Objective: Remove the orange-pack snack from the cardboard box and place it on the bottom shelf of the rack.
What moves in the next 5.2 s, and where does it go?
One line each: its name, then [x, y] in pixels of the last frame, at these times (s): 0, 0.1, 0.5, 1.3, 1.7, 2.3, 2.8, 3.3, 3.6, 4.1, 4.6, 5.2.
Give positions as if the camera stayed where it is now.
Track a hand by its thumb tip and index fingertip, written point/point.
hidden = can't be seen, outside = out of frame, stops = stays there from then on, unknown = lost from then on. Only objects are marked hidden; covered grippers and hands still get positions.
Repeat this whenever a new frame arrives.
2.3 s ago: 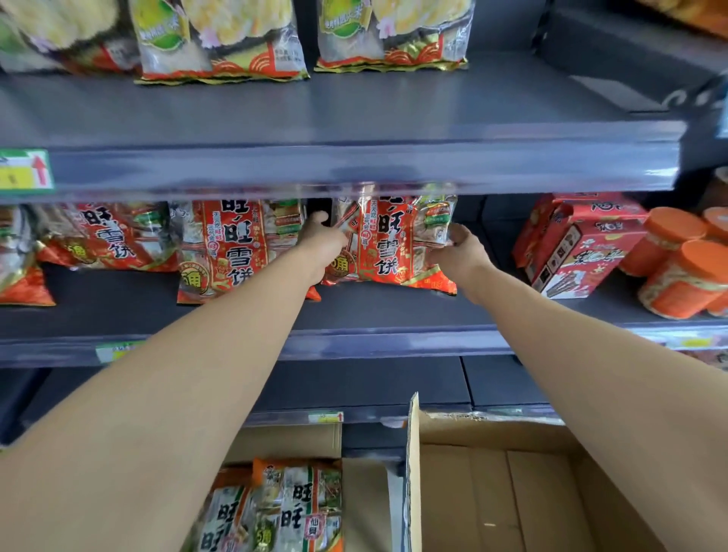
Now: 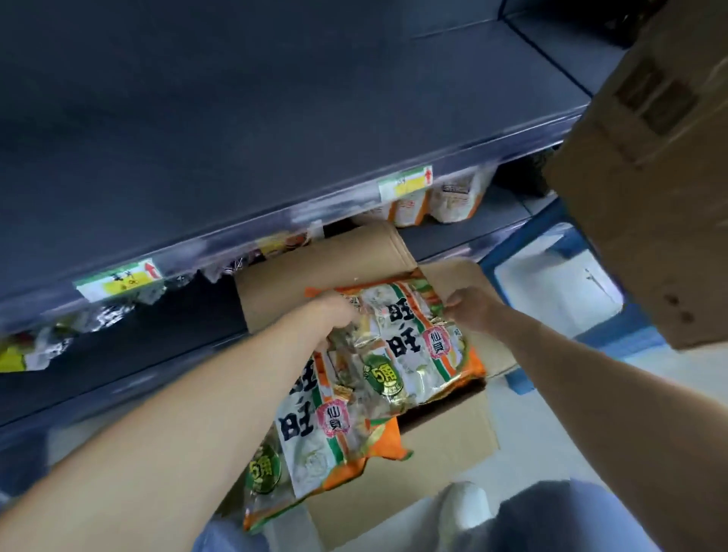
orange rice cracker pack: [404, 344] [405, 342] [401, 330] [355, 80] [304, 18] outside outside [302, 25] stops
orange rice cracker pack: [316, 438] [316, 438] [316, 438] [316, 438] [316, 438] [316, 438] [316, 438] [316, 438] [305, 415] [300, 404] [327, 262] [328, 37]
right hand: [445, 313]/[449, 311] [432, 313]/[445, 320] [413, 316]/[427, 315] [416, 84]/[426, 76] [376, 0]/outside outside [371, 58]/[363, 50] [375, 274]/[369, 277] [350, 325]/[362, 325] [353, 301]/[344, 308] [423, 117]/[407, 124] outside

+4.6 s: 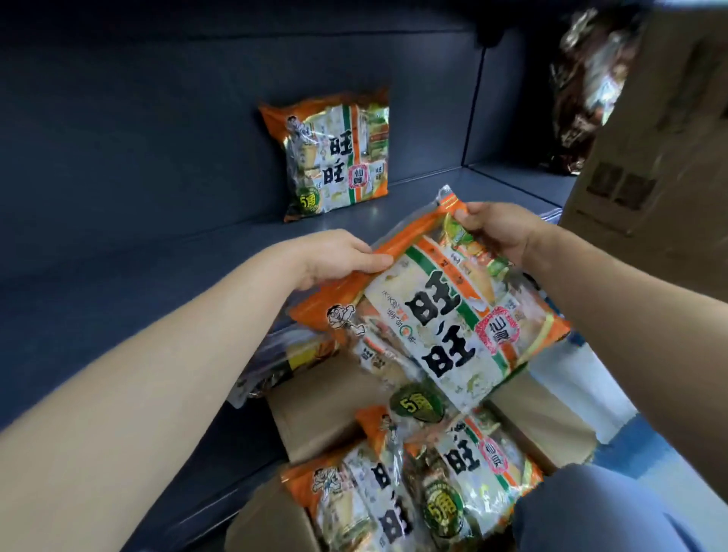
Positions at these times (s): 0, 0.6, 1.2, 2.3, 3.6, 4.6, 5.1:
orange rice cracker pack: [435, 313] [380, 175] [353, 176] [339, 108] stops
orange rice cracker pack: [470, 472] [470, 472] [470, 472] [470, 472] [478, 383] [384, 167] [385, 167]
left hand: [395, 262]/[388, 276] [325, 134]/[318, 127] [324, 193]/[307, 185] [426, 338]/[426, 340] [465, 314]/[477, 313] [347, 199]/[294, 171] [343, 207]/[311, 194]
right hand: [453, 216]/[444, 220] [434, 86]/[426, 85] [381, 195]/[394, 175] [443, 317]/[446, 324] [484, 334]/[489, 354] [402, 198]/[420, 169] [406, 200]/[420, 180]

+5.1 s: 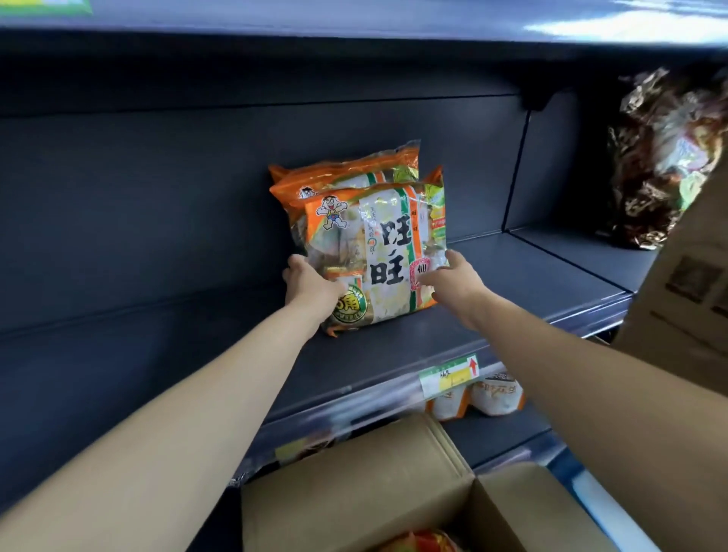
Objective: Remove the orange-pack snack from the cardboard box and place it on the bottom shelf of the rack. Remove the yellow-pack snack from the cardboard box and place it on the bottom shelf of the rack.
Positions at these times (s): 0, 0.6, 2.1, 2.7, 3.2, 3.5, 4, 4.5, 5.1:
orange rice cracker pack: [378, 253] [312, 245] stops
orange rice cracker pack: outside outside outside [426, 305] [410, 269] [402, 266] [422, 248] stops
left hand: [344, 282]/[311, 264] [396, 526]/[387, 509] [316, 528]/[330, 517] [340, 235]/[337, 204] [381, 308]/[324, 262] [369, 302]/[322, 261] [401, 411]/[380, 385] outside outside
right hand: [421, 278]/[442, 253] [429, 509]/[425, 516] outside [480, 238]/[466, 247] [444, 277]/[486, 249] [432, 280]/[459, 263] [461, 376]/[470, 385] outside outside

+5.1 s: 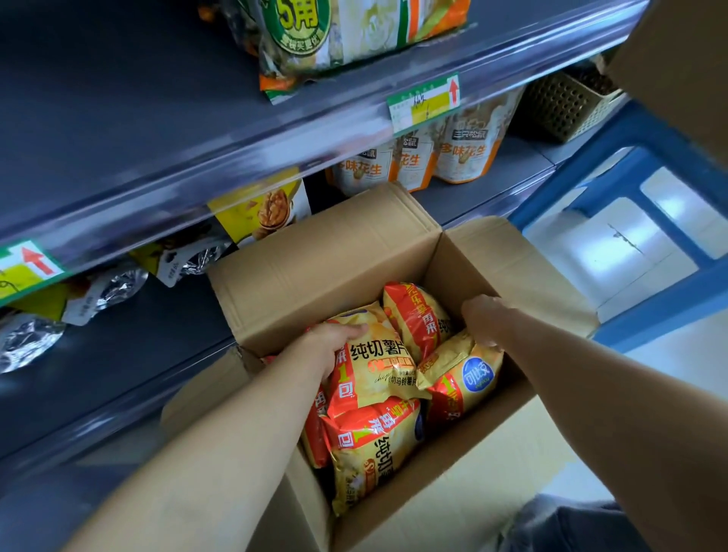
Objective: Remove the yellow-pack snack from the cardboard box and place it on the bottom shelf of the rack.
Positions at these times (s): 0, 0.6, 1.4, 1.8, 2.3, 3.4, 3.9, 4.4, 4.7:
yellow chip bag: [373, 362] [375, 339] outside outside outside outside outside stops
yellow chip bag: [461, 376] [474, 384] [72, 25] outside outside outside outside stops
yellow chip bag: [315, 430] [315, 430] [315, 430] [315, 430] [315, 430] [315, 430] [315, 430] [315, 430] [339, 415]
left hand: [376, 332]/[363, 350] [386, 344]/[367, 318] outside outside outside outside [57, 121]/[62, 108] [326, 375]/[301, 376] [335, 371]/[316, 376]
right hand: [489, 335]/[475, 317] [485, 291]/[472, 290] outside outside outside outside [152, 169]/[152, 180] [410, 312]/[415, 312] [426, 320]/[423, 306]

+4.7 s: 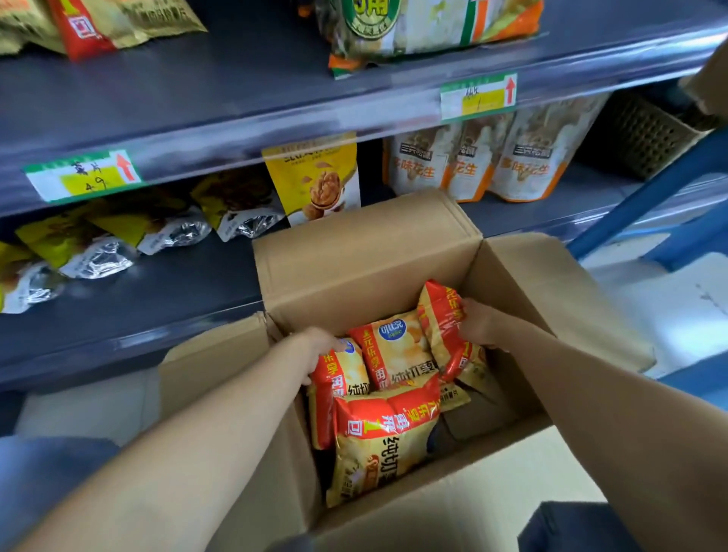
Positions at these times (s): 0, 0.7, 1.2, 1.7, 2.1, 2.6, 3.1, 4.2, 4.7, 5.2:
yellow chip bag: [338, 387] [338, 372] [309, 364] [305, 336] [299, 273] [165, 143] [22, 6] [17, 18] outside outside
yellow chip bag: [452, 336] [444, 336] [424, 336] [413, 334] [431, 277] outside outside outside [106, 8] [106, 8]
yellow chip bag: [383, 442] [383, 442] [383, 442] [383, 442] [383, 442] [383, 442] [383, 442] [383, 442] [383, 442] [339, 448]
yellow chip bag: [398, 355] [398, 355] [398, 355] [398, 355] [398, 355] [398, 355] [398, 355] [398, 355] [398, 355] [379, 359]
left hand: [347, 351]/[329, 355] [364, 348]/[328, 323] [327, 331]/[306, 312] [321, 307]/[309, 286] [303, 236]/[295, 211] unknown
right hand: [450, 324]/[451, 312] [442, 310]/[444, 327] [428, 309]/[435, 332] [402, 327]/[408, 333] [427, 261]/[426, 272] outside outside [115, 24]/outside [343, 233]/[357, 242] [385, 359]/[394, 352]

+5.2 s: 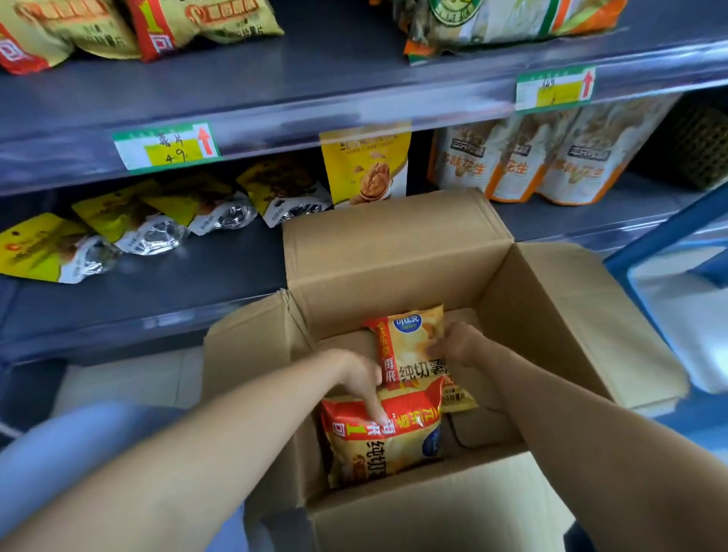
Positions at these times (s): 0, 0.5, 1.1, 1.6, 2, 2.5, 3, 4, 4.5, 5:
yellow chip bag: [383, 435] [379, 409] [364, 310] [352, 108] outside outside outside outside outside outside
yellow chip bag: [416, 353] [418, 350] [452, 359] [518, 213] outside outside outside outside outside outside
left hand: [389, 418]/[380, 380] [383, 413]/[385, 369] [365, 322]/[367, 282] [306, 136]/[332, 76] outside outside outside outside outside outside
right hand: [425, 353]/[432, 347] [411, 354]/[414, 351] [447, 319]/[447, 316] [510, 130]/[538, 125] outside outside outside [174, 2]/outside outside outside

